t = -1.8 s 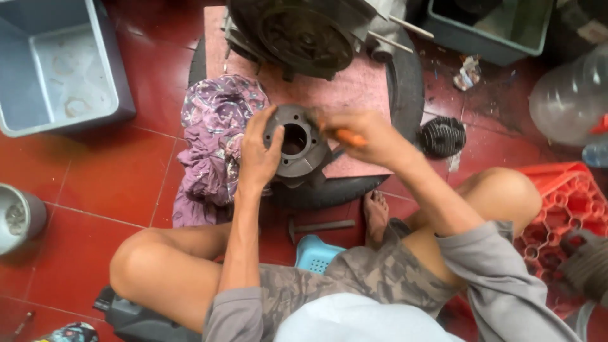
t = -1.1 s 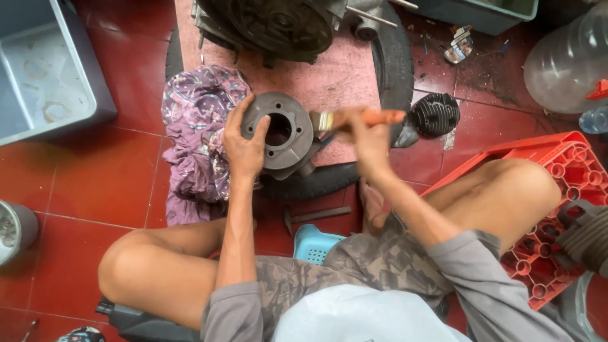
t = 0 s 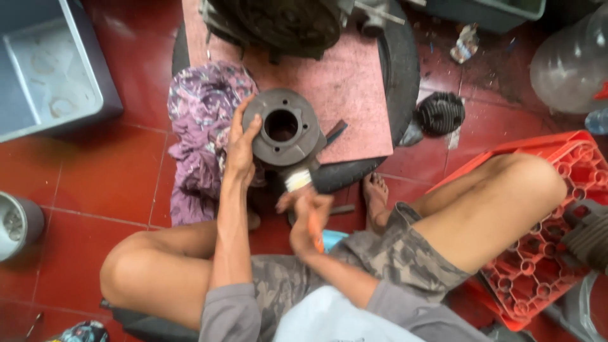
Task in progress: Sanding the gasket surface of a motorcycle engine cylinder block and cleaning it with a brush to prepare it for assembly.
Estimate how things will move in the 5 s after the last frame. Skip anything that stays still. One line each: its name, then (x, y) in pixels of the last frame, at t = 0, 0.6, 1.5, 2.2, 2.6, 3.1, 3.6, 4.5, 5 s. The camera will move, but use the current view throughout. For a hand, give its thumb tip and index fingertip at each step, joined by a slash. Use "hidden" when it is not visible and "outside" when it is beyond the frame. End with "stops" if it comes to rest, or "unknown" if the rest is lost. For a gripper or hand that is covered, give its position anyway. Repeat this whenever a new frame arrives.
paintbrush with orange handle: (308, 209) (329, 209) (368, 166) (366, 101) (355, 109) stops
blue-backed sandpaper strip: (334, 133) (334, 133) (334, 133) (334, 133) (334, 133) (340, 142) (356, 173) (348, 178) (328, 191)
left hand: (258, 117)/(251, 97) (257, 116)/(251, 96) (261, 124)/(255, 108) (311, 145)/(286, 131) (308, 139)/(283, 125) (330, 152)/(303, 116) (344, 172)/(348, 166) (336, 187)/(338, 187) (316, 187)/(317, 187)
right hand: (304, 193)/(306, 195) (323, 196)/(319, 200) (360, 157)/(364, 162) (372, 100)/(357, 109) (339, 127)/(340, 114) (353, 147)/(352, 137) (364, 179)/(375, 169) (369, 187)/(375, 181) (347, 183)/(342, 184)

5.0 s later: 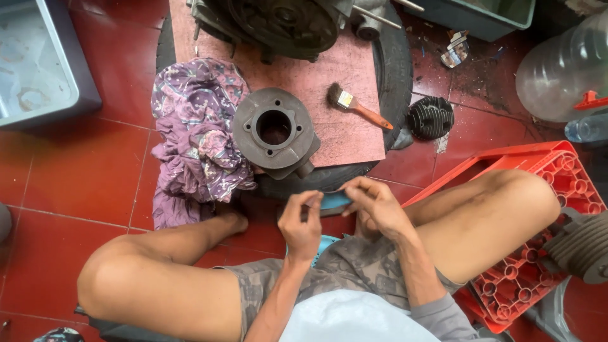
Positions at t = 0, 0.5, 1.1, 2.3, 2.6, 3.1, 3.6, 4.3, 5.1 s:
blue-backed sandpaper strip: (333, 200) (311, 193) (303, 184) (303, 185) (306, 180) (303, 181) (309, 177) (315, 182) (313, 180)
left hand: (319, 193)/(319, 194) (296, 191)/(293, 192) (293, 181)/(297, 178) (289, 179)/(282, 177) (295, 180)/(292, 175) (298, 178)/(298, 166) (298, 178)/(298, 172) (307, 182)/(309, 179) (309, 183)/(303, 175)
right hand: (349, 190)/(343, 190) (327, 199)/(323, 183) (313, 163)/(313, 173) (313, 167)/(313, 169) (319, 160)/(317, 162) (310, 163)/(310, 165) (322, 154)/(322, 158) (323, 164)/(323, 167) (315, 160)/(316, 160)

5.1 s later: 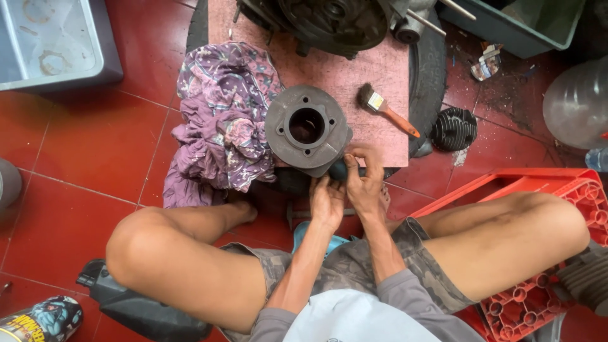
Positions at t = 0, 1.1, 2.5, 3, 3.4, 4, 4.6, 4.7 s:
left hand: (329, 173)/(324, 164) (328, 169)/(329, 163) (331, 170)/(336, 166) (327, 170)/(333, 170) (326, 167)/(332, 167) (325, 167)/(329, 163) (323, 170)/(324, 165) (321, 166)/(323, 164)
right hand: (345, 151)/(345, 151) (344, 156)/(346, 160) (347, 152)/(348, 159) (353, 146)/(353, 149) (352, 147)/(351, 150) (348, 151)/(348, 154) (350, 140)/(350, 145) (353, 141)/(353, 145)

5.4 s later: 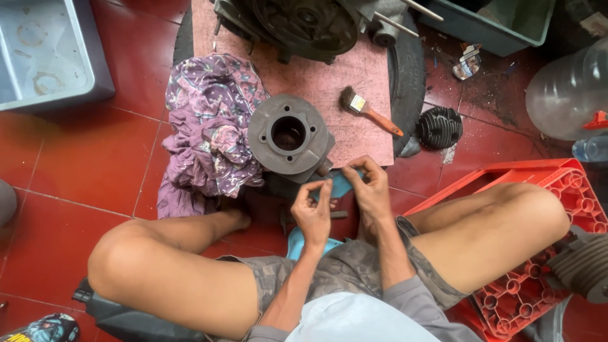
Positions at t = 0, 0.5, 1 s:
blue-backed sandpaper strip: (341, 181) (321, 182) (320, 188)
left hand: (332, 184)/(328, 184) (318, 178)/(312, 169) (312, 185)/(313, 176)
right hand: (340, 168)/(343, 167) (326, 168)/(327, 171) (325, 174)/(327, 174)

